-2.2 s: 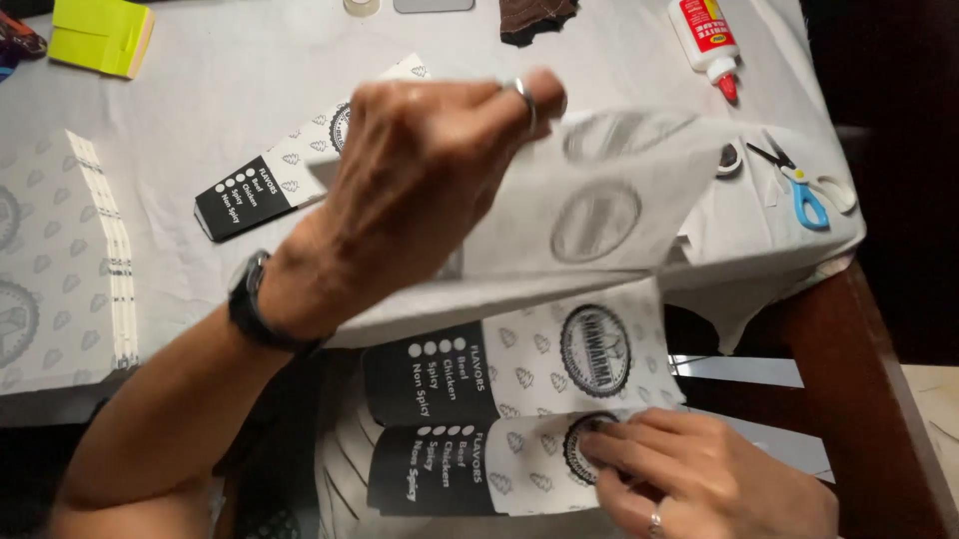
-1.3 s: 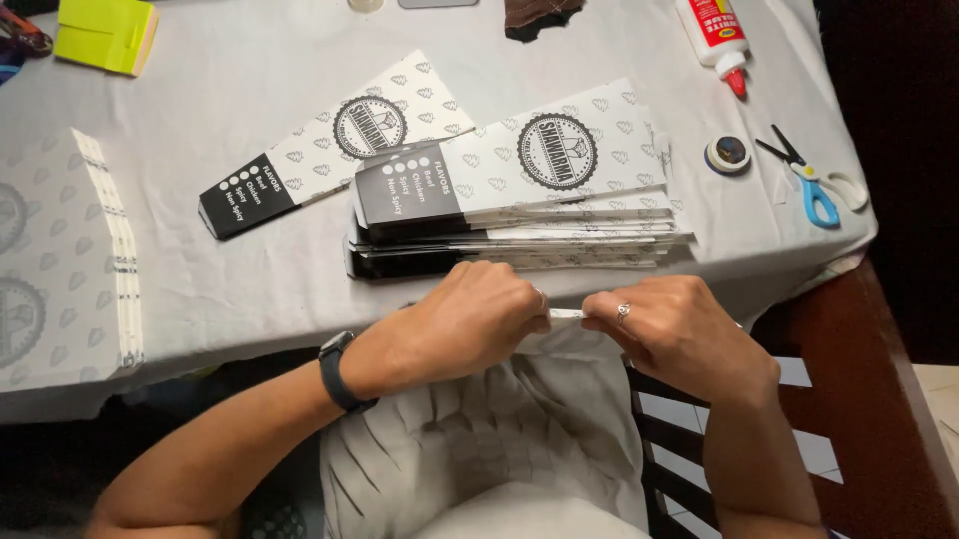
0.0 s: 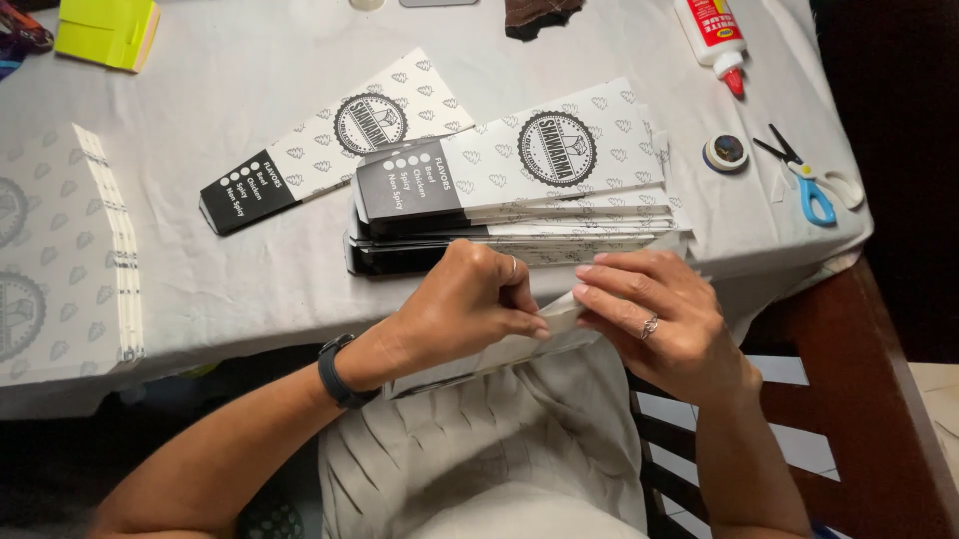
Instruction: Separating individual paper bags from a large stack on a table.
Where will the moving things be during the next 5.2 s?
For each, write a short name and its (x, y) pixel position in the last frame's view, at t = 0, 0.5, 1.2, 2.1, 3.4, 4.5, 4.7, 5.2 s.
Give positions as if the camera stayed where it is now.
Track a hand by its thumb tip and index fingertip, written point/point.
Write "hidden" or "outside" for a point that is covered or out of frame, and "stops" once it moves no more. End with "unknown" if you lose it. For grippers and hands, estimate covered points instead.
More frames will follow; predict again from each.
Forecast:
bunch of folded shawarma paper bags: (551, 322) (556, 316) (547, 345) (548, 401) (578, 346) (569, 401) (565, 368) (561, 346)
shawarma paper bag: hidden hidden hidden (555, 285) (511, 154) hidden hidden hidden
left hand: (549, 329)/(529, 315) (552, 322)/(533, 311) (547, 324)/(541, 337) (550, 266)/(527, 276) (545, 348)/(547, 362) (533, 192)/(483, 180) (569, 257)/(528, 250) (550, 333)/(541, 331)
right hand: (572, 308)/(571, 295) (580, 306)/(578, 307) (571, 320)/(581, 330) (599, 434)/(622, 435) (609, 358)/(612, 354) (637, 397)/(613, 402) (615, 380)/(604, 369) (587, 338)/(586, 320)

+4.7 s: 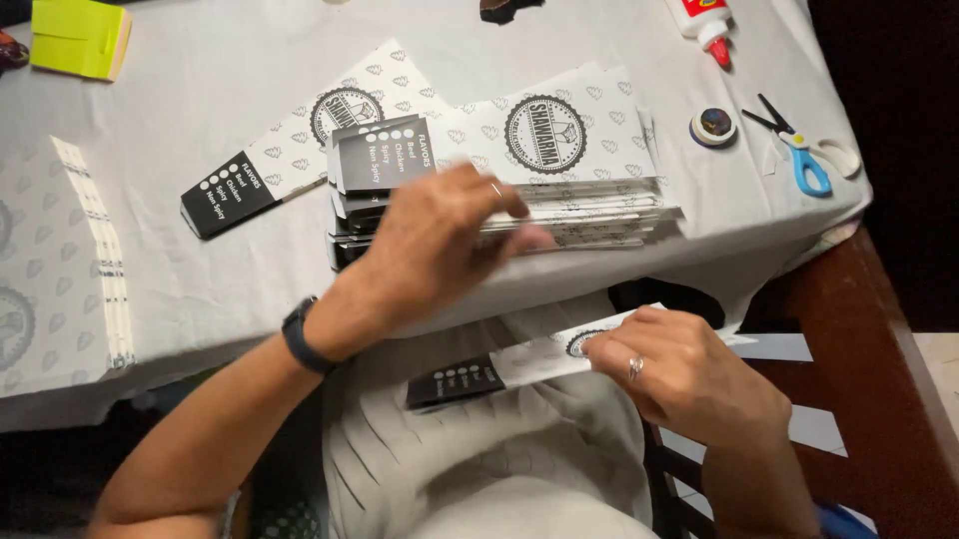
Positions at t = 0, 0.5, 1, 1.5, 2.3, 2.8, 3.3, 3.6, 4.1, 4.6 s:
bunch of folded shawarma paper bags: (551, 356) (550, 334) (545, 335) (527, 364) (504, 423) (523, 435) (531, 382) (545, 338) (548, 348) (551, 329)
shawarma paper bag: hidden hidden hidden (520, 179) (512, 120) (494, 117) (495, 144) (490, 160) stops
left hand: (549, 243)/(510, 239) (541, 322)/(532, 320) (559, 325)/(545, 316) (512, 57)/(514, 82) (497, 49)/(518, 64) (465, 42)/(485, 54) (498, 191)/(483, 149) (564, 336)/(520, 298) (531, 337)/(516, 325) (556, 340)/(513, 329)
right hand: (602, 366)/(591, 355) (572, 325)/(570, 307) (577, 318)/(586, 320) (654, 411)/(638, 401) (671, 480)/(632, 455) (646, 442)/(625, 436) (616, 387)/(595, 368) (602, 346)/(589, 342) (579, 324)/(591, 322) (574, 331)/(596, 319)

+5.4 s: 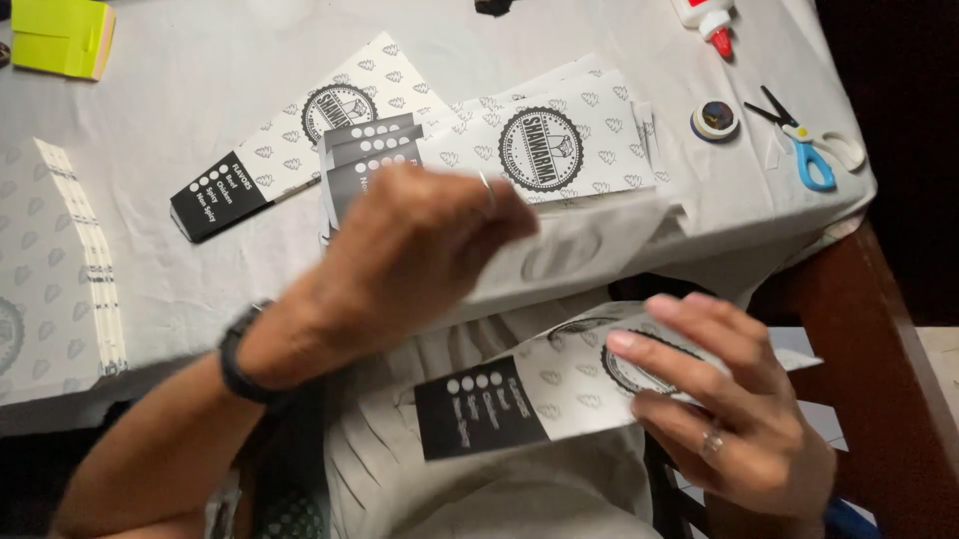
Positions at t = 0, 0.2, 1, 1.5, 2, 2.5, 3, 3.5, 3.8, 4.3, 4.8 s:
bunch of folded shawarma paper bags: (577, 382) (557, 391) (562, 307) (558, 318) (580, 367) (659, 361) (493, 178) (510, 178) (514, 173) (508, 180) (508, 180)
shawarma paper bag: (524, 262) (506, 109) (487, 173) (487, 173) hidden hidden hidden hidden hidden hidden hidden
shawarma paper bag: hidden hidden hidden hidden (526, 216) (513, 159) hidden hidden hidden hidden hidden
left hand: (530, 226)/(519, 231) (498, 54)/(483, 71) (541, 329)/(508, 318) (534, 322)/(509, 306) (510, 152)/(499, 159) (495, 184)/(446, 193) (302, 145)/(295, 136) (495, 254)/(479, 97) (480, 245)/(477, 109) (518, 227)/(500, 151) (390, 188)/(384, 153)
right hand: (630, 407)/(635, 402) (640, 391)/(634, 398) (587, 292)/(591, 302) (581, 323)/(583, 303) (620, 423)/(629, 406) (824, 427)/(779, 343) (522, 242)/(511, 191) (597, 255)/(497, 107) (585, 247)/(513, 105) (530, 224)/(506, 152) (590, 207)/(584, 132)

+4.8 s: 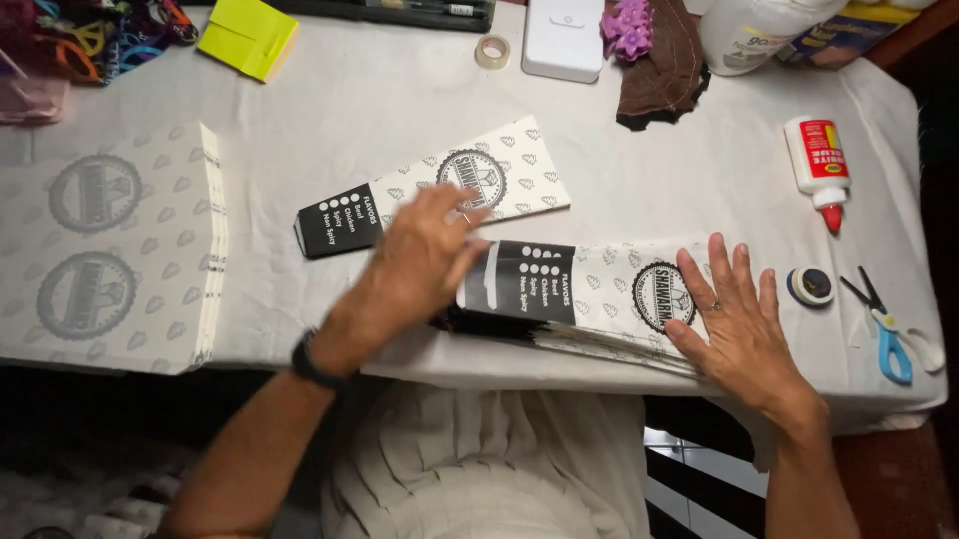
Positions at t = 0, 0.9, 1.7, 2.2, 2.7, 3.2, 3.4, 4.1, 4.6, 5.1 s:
bunch of folded shawarma paper bags: (427, 192) (475, 95) outside outside (651, 441) (652, 452) (643, 488) outside (639, 459) (638, 457)
shawarma paper bag: hidden hidden (635, 307) (645, 287) (614, 293) (614, 293) (614, 293) hidden hidden hidden
left hand: (490, 252)/(492, 217) (497, 51)/(487, 51) (659, 209)/(659, 219) (637, 293)/(597, 279) (602, 413)/(581, 410) (617, 425)/(613, 412) (636, 412)/(628, 406) (636, 271)/(605, 262) (599, 432)/(572, 424) (600, 425)/(593, 406)
right hand: (667, 324)/(679, 253) (786, 320)/(821, 227) outside outside (663, 426)/(674, 439) (659, 439)/(666, 411) (669, 455)/(693, 442) outside (659, 439)/(647, 433) (655, 444)/(662, 427)

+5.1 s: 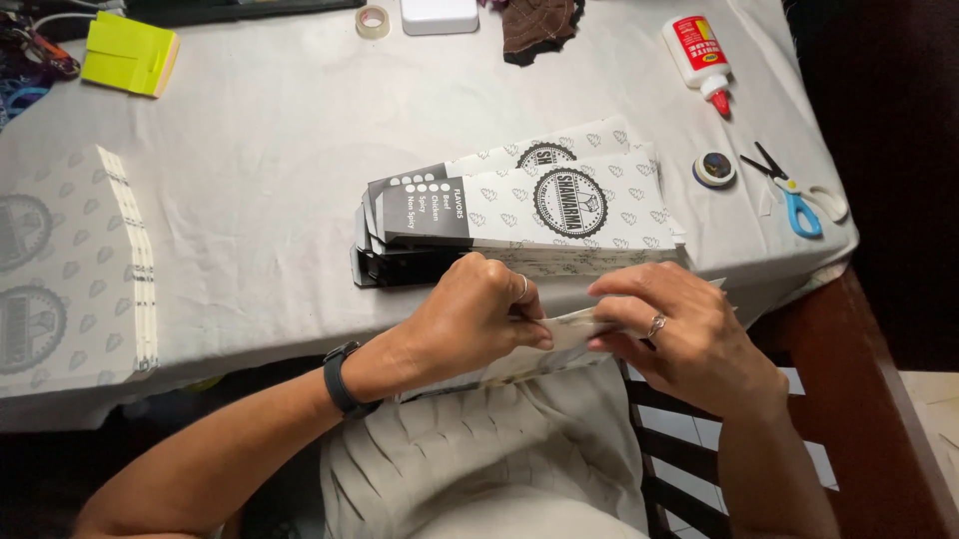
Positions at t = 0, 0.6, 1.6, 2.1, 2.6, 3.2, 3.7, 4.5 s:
bunch of folded shawarma paper bags: (557, 337) (554, 348) (543, 361) (560, 434) (558, 382) (548, 361) (569, 349) (560, 323)
right hand: (588, 334)/(588, 315) (579, 327)/(576, 303) (569, 347)/(578, 335) (613, 512)/(629, 499) (613, 403)/(601, 395) (594, 323)/(581, 301) (638, 311)/(672, 223) (676, 313)/(700, 273)

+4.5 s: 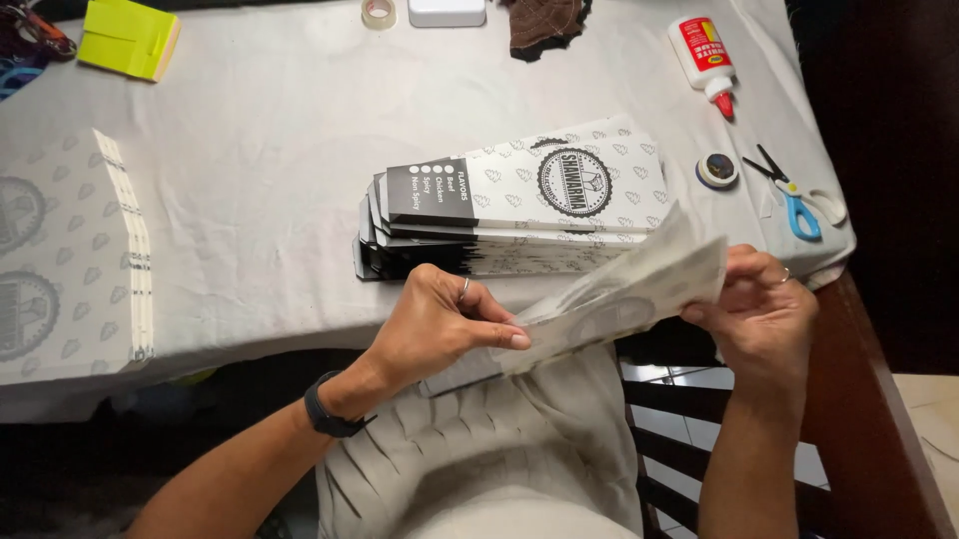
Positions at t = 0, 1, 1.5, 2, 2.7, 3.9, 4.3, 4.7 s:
bunch of folded shawarma paper bags: (569, 322) (587, 325) (582, 465) (617, 397) (616, 322) (599, 354) (601, 324) (599, 326)
shawarma paper bag: hidden hidden (568, 215) (538, 199) (533, 195) hidden hidden hidden
left hand: (532, 344)/(518, 338) (538, 353)/(516, 346) (545, 132)/(523, 128) (552, 243)/(490, 227) (573, 331)/(559, 323) (587, 352)/(570, 343) (566, 341)/(551, 336) (564, 339)/(544, 330)
right hand: (685, 314)/(710, 274) (685, 332)/(718, 306) outside/(859, 530) (778, 366)/(776, 354) (722, 336)/(773, 296) (698, 317)/(715, 295) (698, 336)/(741, 290) (691, 337)/(721, 316)

